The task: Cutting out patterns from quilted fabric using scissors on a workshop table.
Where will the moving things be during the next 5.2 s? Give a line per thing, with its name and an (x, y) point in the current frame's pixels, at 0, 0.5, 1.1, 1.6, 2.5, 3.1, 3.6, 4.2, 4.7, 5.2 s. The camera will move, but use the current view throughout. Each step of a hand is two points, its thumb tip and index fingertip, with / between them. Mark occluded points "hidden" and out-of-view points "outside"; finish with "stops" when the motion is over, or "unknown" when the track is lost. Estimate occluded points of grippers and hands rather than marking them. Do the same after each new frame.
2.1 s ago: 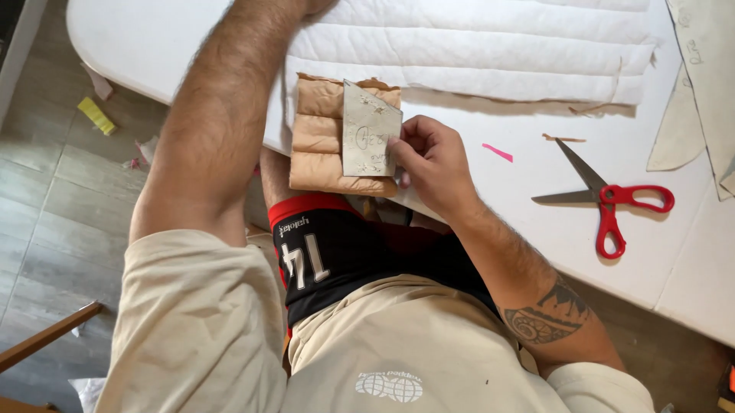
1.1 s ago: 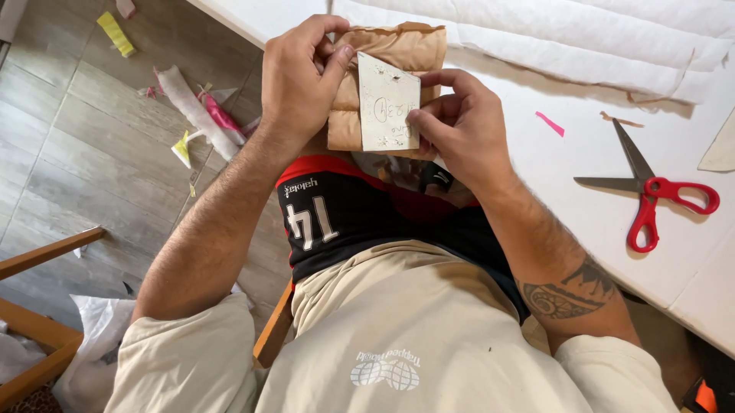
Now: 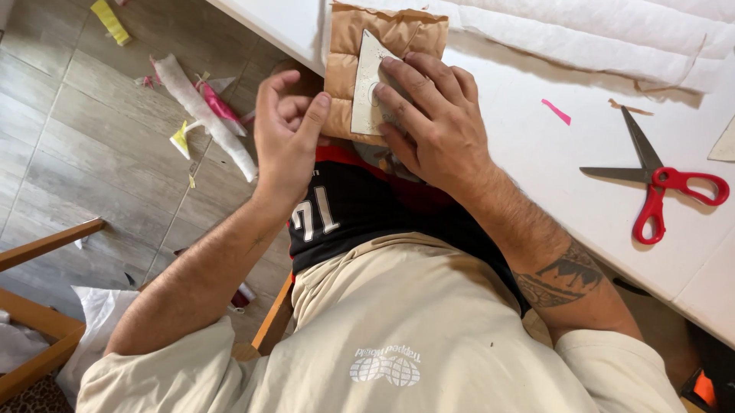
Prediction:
tan quilted fabric piece: (382, 73) (381, 77) (378, 67) (389, 111) (394, 63) (403, 108) (414, 113) (417, 117) (418, 121) (420, 123)
cream card pattern template: (377, 87) (373, 88) (366, 91) (372, 113) (388, 77) (397, 124) (412, 127) (410, 133) (412, 138) (416, 139)
sewing pin: hidden hidden hidden outside hidden hidden (438, 101) hidden hidden (428, 110)
left hand: (322, 95)/(299, 75) (337, 78)/(332, 90) (359, 79)/(351, 83) (361, 136)/(385, 111) (387, 71)/(367, 86) (390, 118)/(361, 122) (394, 100)/(376, 116) (405, 101)/(391, 107) (413, 107)/(395, 96) (412, 95)/(400, 96)
right hand: (376, 120)/(381, 90) (371, 123)/(373, 87) (412, 154)/(426, 113) outside outside (430, 83)/(433, 104) (457, 87)/(448, 101) (437, 96)/(434, 101) (430, 106)/(431, 106) (433, 112)/(432, 110)

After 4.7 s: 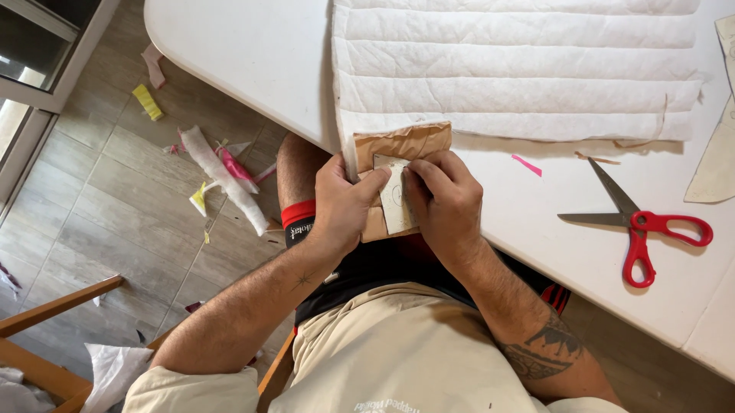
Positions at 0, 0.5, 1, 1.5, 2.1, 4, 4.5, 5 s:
tan quilted fabric piece: (401, 180) (402, 182) (410, 188) (410, 191) (406, 194) hidden (377, 173) (404, 175)
cream card pattern template: (396, 195) (400, 195) (406, 202) (410, 204) (404, 205) hidden (376, 189) (402, 192)
sewing pin: hidden hidden hidden hidden hidden outside outside (608, 289)
left hand: (396, 168)/(380, 159) (394, 159)/(384, 159) (403, 165)/(391, 169) (412, 167)/(403, 165) (397, 170)/(390, 157) unknown
right hand: (410, 167)/(410, 167) (414, 171)/(413, 171) (421, 178)/(419, 178) (423, 180)/(424, 179) (424, 183)/(422, 183) outside outside unknown

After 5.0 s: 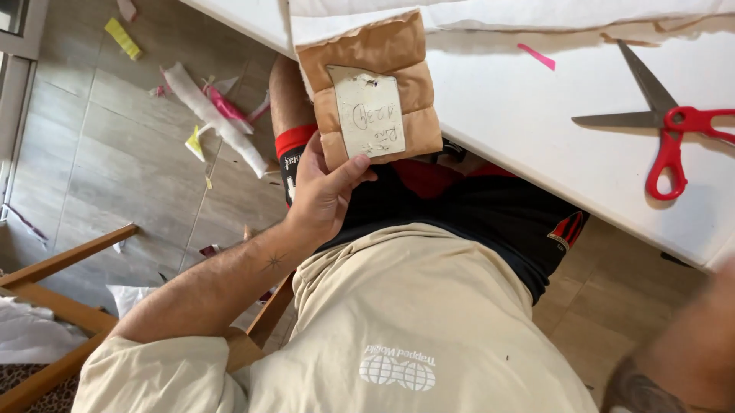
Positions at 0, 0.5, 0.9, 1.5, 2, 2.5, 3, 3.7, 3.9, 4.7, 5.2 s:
tan quilted fabric piece: (370, 92) (360, 95) (364, 104) (368, 106) (369, 106) (367, 109) (366, 112) stops
sewing pin: (608, 211) (380, 161) (375, 154) (375, 154) (383, 149) (385, 151) (375, 156) (377, 157) (376, 155) (376, 156) (383, 155)
left hand: (367, 153)/(343, 123) (371, 156)/(349, 140) (370, 154)/(351, 143) (368, 152)/(352, 143) (364, 145)/(360, 135) (363, 145)/(360, 134) (360, 147)/(356, 137) (360, 145)/(356, 137) (360, 145)/(357, 135) (360, 146)/(357, 129) (363, 149)/(362, 137)

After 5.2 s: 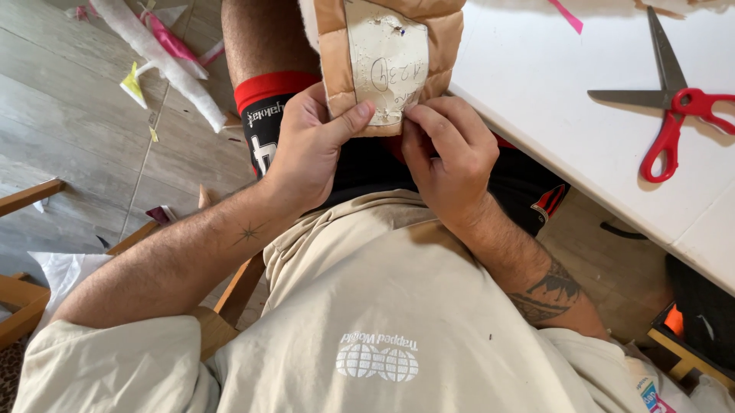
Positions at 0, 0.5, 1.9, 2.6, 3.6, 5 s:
tan quilted fabric piece: (388, 61) (385, 63) (380, 61) (371, 55) (402, 45) (381, 64)
cream card pattern template: (387, 63) (386, 66) (381, 69) (374, 69) (405, 43) (386, 66)
red-handled scissors: (679, 101) (679, 101) (679, 101) (675, 96) (485, 209) (444, 159)
sewing pin: (397, 31) (396, 33) (390, 36) (382, 36) hidden (392, 31)
sewing pin: (401, 112) (400, 114) (398, 120) (393, 116) (428, 90) (412, 108)
left hand: (377, 103)/(375, 88) (378, 113)/(372, 101) (392, 102)/(361, 60) (389, 101)/(368, 61) (419, 73)/(396, 31) (406, 96)/(384, 66)
right hand: (411, 111)/(409, 108) (408, 111)/(407, 106) (442, 166)/(440, 159) (665, 149)/(714, 98) (483, 260)/(462, 217) (425, 194)/(434, 194)

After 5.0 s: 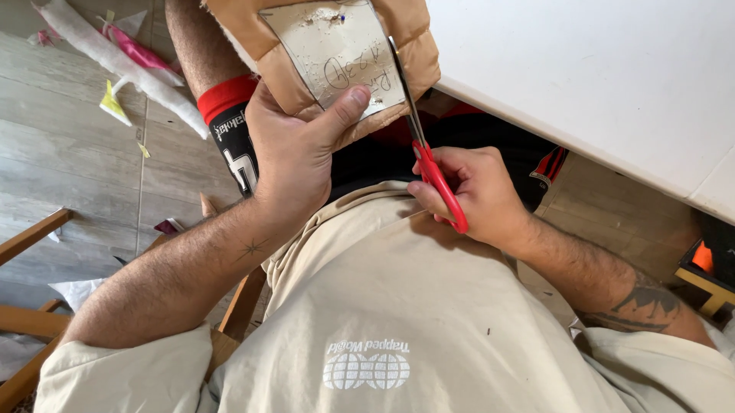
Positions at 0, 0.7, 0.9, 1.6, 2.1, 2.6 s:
tan quilted fabric piece: (333, 57) (336, 58) (342, 64) (346, 65) (335, 66) (330, 85)
cream card pattern template: (339, 60) (347, 67) (352, 74) (357, 81) (350, 84) (338, 111)
red-handled scissors: (421, 149) (417, 123) (420, 110) (418, 98) (407, 111) (405, 110)
sewing pin: (338, 18) (346, 28) (354, 34) (360, 43) (352, 43) (343, 70)
sewing pin: (377, 101) (381, 111) (387, 117) (390, 124) (376, 130) (357, 161)
left hand: (366, 89)/(338, 59) (373, 100)/(349, 72) (375, 105)/(353, 75) (382, 112)/(365, 90) (342, 70)/(275, 7) (336, 91)/(270, 31)
right hand: (410, 186)/(420, 184) (403, 171)/(415, 163) (399, 157)/(425, 159) (402, 139)/(430, 145) (399, 159)/(418, 159) (422, 165)/(423, 150)

